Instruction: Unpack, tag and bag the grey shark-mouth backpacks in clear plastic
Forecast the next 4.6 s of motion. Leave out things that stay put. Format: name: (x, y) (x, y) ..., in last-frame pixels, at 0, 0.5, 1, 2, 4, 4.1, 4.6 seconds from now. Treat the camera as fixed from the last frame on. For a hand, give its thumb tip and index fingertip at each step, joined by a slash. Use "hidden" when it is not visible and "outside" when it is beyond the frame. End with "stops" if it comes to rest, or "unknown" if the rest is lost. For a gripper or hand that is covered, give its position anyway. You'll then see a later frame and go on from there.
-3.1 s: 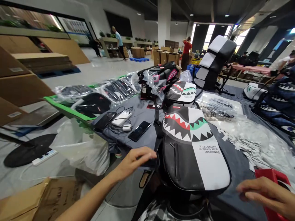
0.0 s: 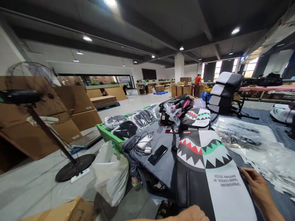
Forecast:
black and grey shark-mouth backpack: (210, 178) (200, 170) (201, 173) (206, 172) (197, 165) stops
right hand: (238, 168)/(238, 169) outside outside outside outside outside unknown

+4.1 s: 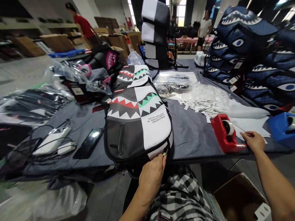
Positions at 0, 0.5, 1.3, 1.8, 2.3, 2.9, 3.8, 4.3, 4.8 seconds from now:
translucent white wrapping sheet: (247, 130) (256, 126) (168, 187) (151, 184) (148, 183) (151, 182) (160, 165) (160, 166) (155, 169)
left hand: (164, 156)/(163, 162) (168, 159)/(167, 155) (161, 191)/(165, 194) (127, 169)/(126, 174) (140, 185)/(142, 182) (140, 182)/(144, 180) (137, 177)/(148, 176) (141, 176)/(150, 170) (140, 176)/(141, 171)
right hand: (243, 127)/(247, 134) (270, 121)/(273, 129) (167, 191)/(163, 174) (163, 171)/(161, 168) (164, 171)/(164, 171) (167, 172)/(166, 171) (169, 142)/(172, 145) (170, 151)/(169, 150) (166, 163)/(162, 162)

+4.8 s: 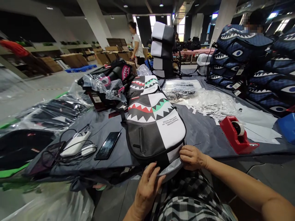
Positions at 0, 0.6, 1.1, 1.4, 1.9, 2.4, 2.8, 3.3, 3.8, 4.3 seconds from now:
black and grey shark-mouth backpack: (154, 129) (155, 129) (147, 119) (146, 116) (148, 116) (150, 120) (154, 124) stops
translucent white wrapping sheet: (172, 168) (170, 170) (159, 149) (157, 131) (156, 139) (166, 147) (169, 154) (176, 154) (178, 157) (178, 160)
left hand: (159, 174)/(160, 169) (160, 177)/(161, 178) (146, 158)/(143, 150) (133, 130)/(138, 133) (131, 143)/(139, 145) (146, 157)/(154, 153) (156, 164)/(158, 161) (166, 161)/(169, 152) (171, 158)/(170, 163) (173, 165)/(173, 166)
right hand: (182, 162)/(178, 162) (179, 163)/(182, 160) (174, 142)/(179, 134) (170, 129)/(176, 127) (171, 146)/(175, 139) (181, 136)/(180, 145) (180, 144)/(177, 150) (189, 145)/(182, 146) (184, 153)/(186, 153) (184, 152)/(171, 155)

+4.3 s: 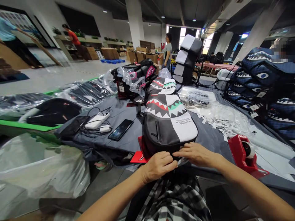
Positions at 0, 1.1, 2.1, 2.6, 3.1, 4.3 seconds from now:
translucent white wrapping sheet: (182, 161) (185, 159) (181, 163) (187, 160) (192, 158) (169, 165)
left hand: (177, 163)/(176, 164) (177, 164)/(177, 164) (167, 171)/(174, 171) (187, 161)/(185, 162) (192, 164)/(183, 169) (158, 157)/(162, 158)
right hand: (188, 156)/(175, 155) (192, 148)/(195, 149) (196, 149)/(195, 149) (194, 147)/(195, 152) (193, 157)/(191, 158) (180, 164)/(181, 162)

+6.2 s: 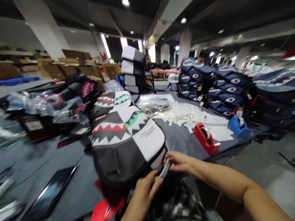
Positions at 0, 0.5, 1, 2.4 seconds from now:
black and grey shark-mouth backpack: (129, 147) (132, 144) (131, 145) (136, 144)
left hand: (161, 179)/(163, 176) (166, 177)/(165, 184) (165, 175)/(166, 175) (166, 176)/(167, 174)

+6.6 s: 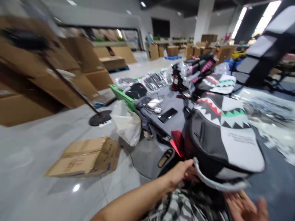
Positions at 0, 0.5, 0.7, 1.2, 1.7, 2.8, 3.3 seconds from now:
black and grey shark-mouth backpack: (224, 138) (232, 145) (277, 173) (218, 141) (215, 139) (218, 137) (218, 136)
translucent white wrapping sheet: (217, 185) (231, 202) (227, 202) (219, 201) (197, 181) (210, 183) (206, 180)
left hand: (195, 164)/(199, 179) (201, 131)/(190, 122) (218, 164)/(216, 154) (184, 169)/(188, 171) (179, 147)/(177, 147) (213, 186)/(215, 192) (213, 183)/(215, 189)

